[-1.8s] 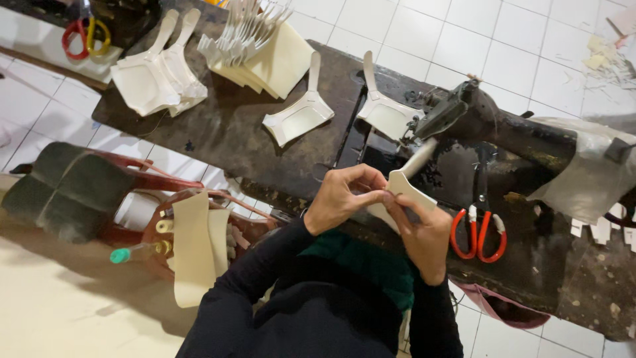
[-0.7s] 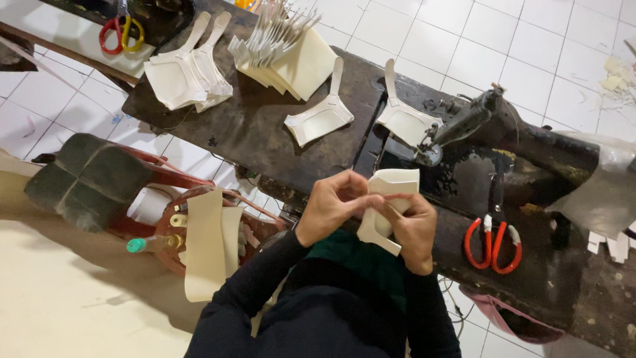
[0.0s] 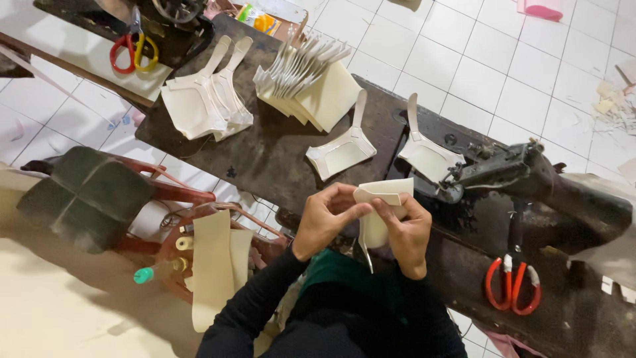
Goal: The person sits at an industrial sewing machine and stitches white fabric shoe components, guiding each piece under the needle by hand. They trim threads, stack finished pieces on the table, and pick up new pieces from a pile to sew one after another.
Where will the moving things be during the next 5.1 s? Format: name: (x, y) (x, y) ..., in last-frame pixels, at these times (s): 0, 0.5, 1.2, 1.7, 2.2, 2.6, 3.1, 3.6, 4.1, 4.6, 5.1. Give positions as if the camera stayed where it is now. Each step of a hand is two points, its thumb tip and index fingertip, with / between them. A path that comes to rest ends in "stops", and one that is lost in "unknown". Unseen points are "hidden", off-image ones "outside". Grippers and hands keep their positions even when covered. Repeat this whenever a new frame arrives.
white fabric shoe piece with strap: (379, 211) (400, 224) (452, 246) (438, 237) (461, 236) (454, 239) (453, 230) (466, 228) (453, 226) (456, 223) (469, 222)
left hand: (363, 205)/(362, 197) (387, 209)/(391, 205) (444, 238)/(450, 227) (434, 227)/(429, 217) (438, 242)/(445, 234) (444, 248)/(452, 240) (452, 239)/(460, 221) (454, 231)/(462, 215) (451, 230)/(459, 215) (454, 223)/(461, 213) (453, 220)/(456, 212)
right hand: (378, 203)/(379, 202) (406, 210)/(416, 214) (458, 232)/(473, 223) (439, 223)/(455, 215) (463, 227)/(477, 213) (460, 237)/(466, 215) (463, 212)/(471, 205) (511, 180)/(534, 154) (471, 209)/(473, 214) (473, 207)/(479, 208) (517, 207)/(520, 207)

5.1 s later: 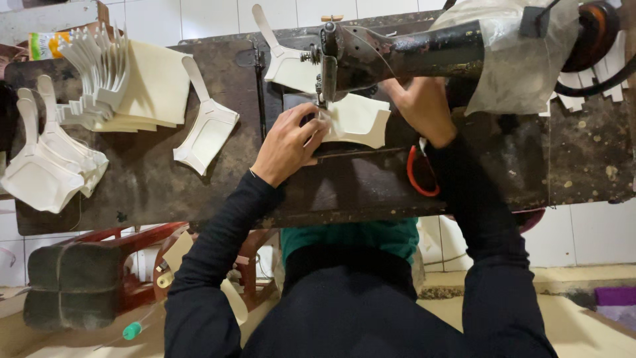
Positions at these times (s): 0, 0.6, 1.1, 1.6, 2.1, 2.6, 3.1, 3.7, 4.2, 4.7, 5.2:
white fabric shoe piece with strap: (355, 120) (353, 105) stops
white fabric shoe piece with strap: (292, 70) (285, 62) (284, 56) (252, 73) (169, 201) (21, 168) (23, 154) (25, 162) (25, 158) (3, 157) (33, 179)
red-handled scissors: (423, 154) (435, 150) (383, 121) (428, 139) (440, 133) stops
left hand: (323, 133)/(319, 125) (306, 76)/(303, 63) (318, 51)/(310, 31) (275, 59)/(272, 38) (188, 221)/(141, 206) (1, 211)/outside (39, 152)/outside (26, 149)/(12, 165) (34, 145)/(2, 157) (15, 142)/outside (59, 160)/(29, 156)
right hand: (382, 80)/(388, 76) (426, 165)/(443, 131) (365, 142)/(391, 120) (408, 153)/(425, 127) (215, 205)/(207, 191) (33, 180)/(35, 160) (48, 172)/(27, 158) (51, 166)/(38, 138) (55, 163)/(37, 141) (50, 157)/(22, 139) (118, 214)/(99, 196)

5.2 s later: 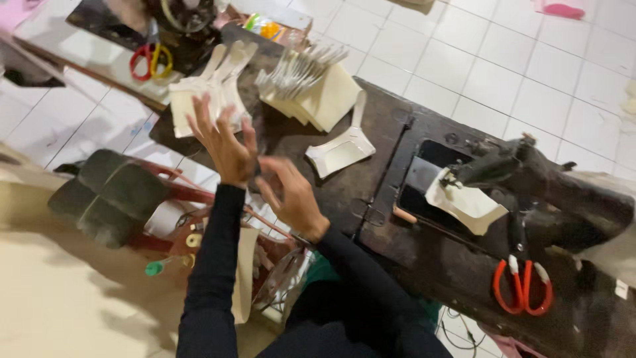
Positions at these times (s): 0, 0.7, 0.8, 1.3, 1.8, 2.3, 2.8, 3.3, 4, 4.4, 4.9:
white fabric shoe piece with strap: (465, 203) (465, 203) (465, 203) (465, 203) (465, 203) (464, 209) (463, 200) (467, 202) (452, 206) (446, 209) (446, 210)
left hand: (248, 116)/(235, 102) (361, 155)/(340, 128) (362, 156)/(339, 129) (358, 169)/(345, 142) (387, 205)/(388, 186) (460, 220)/(461, 210) (454, 210)/(467, 200) (478, 219)/(486, 206) (464, 237)/(481, 223) (459, 238)/(473, 224) (459, 238)/(474, 222)
right hand: (263, 181)/(264, 160) (399, 236)/(403, 225) (399, 236)/(403, 225) (395, 234)/(399, 223) (407, 233)/(409, 226) (501, 255)/(535, 236) (467, 208)/(472, 199) (473, 211)/(484, 204) (489, 210)/(496, 205) (487, 192)/(493, 185) (486, 198)/(483, 201)

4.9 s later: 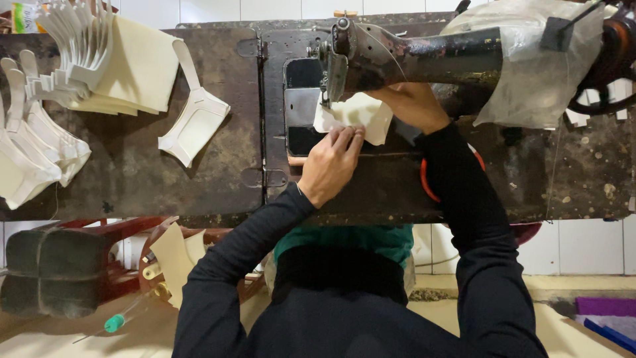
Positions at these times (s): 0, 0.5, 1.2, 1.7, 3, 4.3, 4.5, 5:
left hand: (355, 150)/(360, 126) (355, 149)/(360, 126) (349, 144)/(356, 122) (330, 144)/(339, 129) (332, 155)/(336, 144) (319, 128)/(328, 120) (319, 130)/(327, 120) (327, 127)/(324, 117)
right hand: (369, 90)/(370, 93) (364, 93)/(366, 95) (363, 95)/(366, 98) (362, 96)/(364, 98) (360, 156)/(361, 147) (359, 150)/(349, 136) (354, 153)/(344, 138) (344, 161)/(335, 150)

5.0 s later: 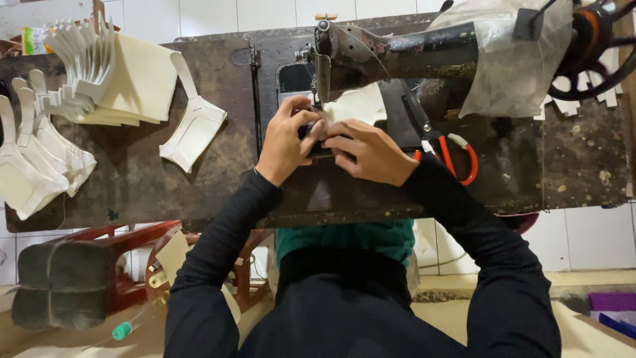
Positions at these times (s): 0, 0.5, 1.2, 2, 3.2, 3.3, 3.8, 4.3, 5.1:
white fabric shoe piece with strap: (353, 106) (342, 112) (296, 78) (284, 102) (290, 69) (289, 68) (279, 88) (275, 95) (275, 95)
white fabric shoe piece with strap: (194, 133) (194, 133) (194, 133) (194, 133) (194, 133) (194, 133) (194, 133) (194, 133) (215, 182)
left hand: (320, 125)/(316, 115) (316, 121)/(311, 93) (314, 128)/(306, 110) (324, 125)/(309, 104) (268, 73)/(260, 60) (268, 72)/(261, 60) (257, 103)/(232, 78) (321, 158)/(324, 145) (197, 183)/(187, 173)
right hand: (337, 156)/(328, 146) (352, 91)/(353, 89) (350, 88)/(350, 97) (347, 90)/(344, 86) (589, 56)/(596, 44) (583, 76)/(595, 62) outside (343, 170)/(352, 140) (203, 200)/(195, 174)

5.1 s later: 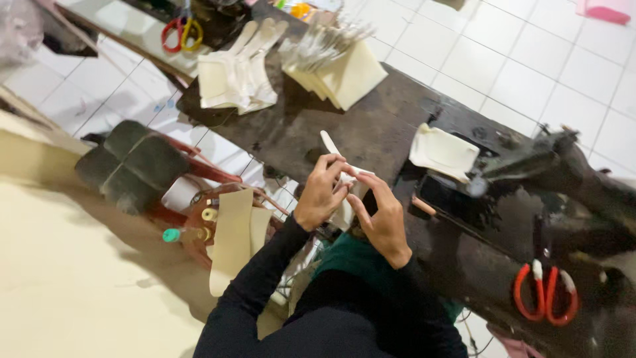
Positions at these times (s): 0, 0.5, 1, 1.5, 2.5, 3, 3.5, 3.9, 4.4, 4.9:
white fabric shoe piece with strap: (343, 186) (240, 51) (244, 54) (233, 45) (253, 72) (253, 72) hidden hidden hidden hidden
left hand: (346, 179)/(348, 168) (252, 71)/(242, 51) (257, 76)/(244, 53) (259, 71)/(218, 47) (330, 68)/(306, 37) (412, 149)/(424, 126) (574, 322)/(594, 324) (587, 317)/(602, 317) (576, 311)/(592, 310) (582, 310)/(597, 308)
right hand: (351, 197)/(362, 175) (334, 194)/(344, 170) (312, 157)/(317, 116) (238, 51)/(232, 31) (346, 193)/(349, 165) (442, 241)/(458, 219) outside outside outside outside

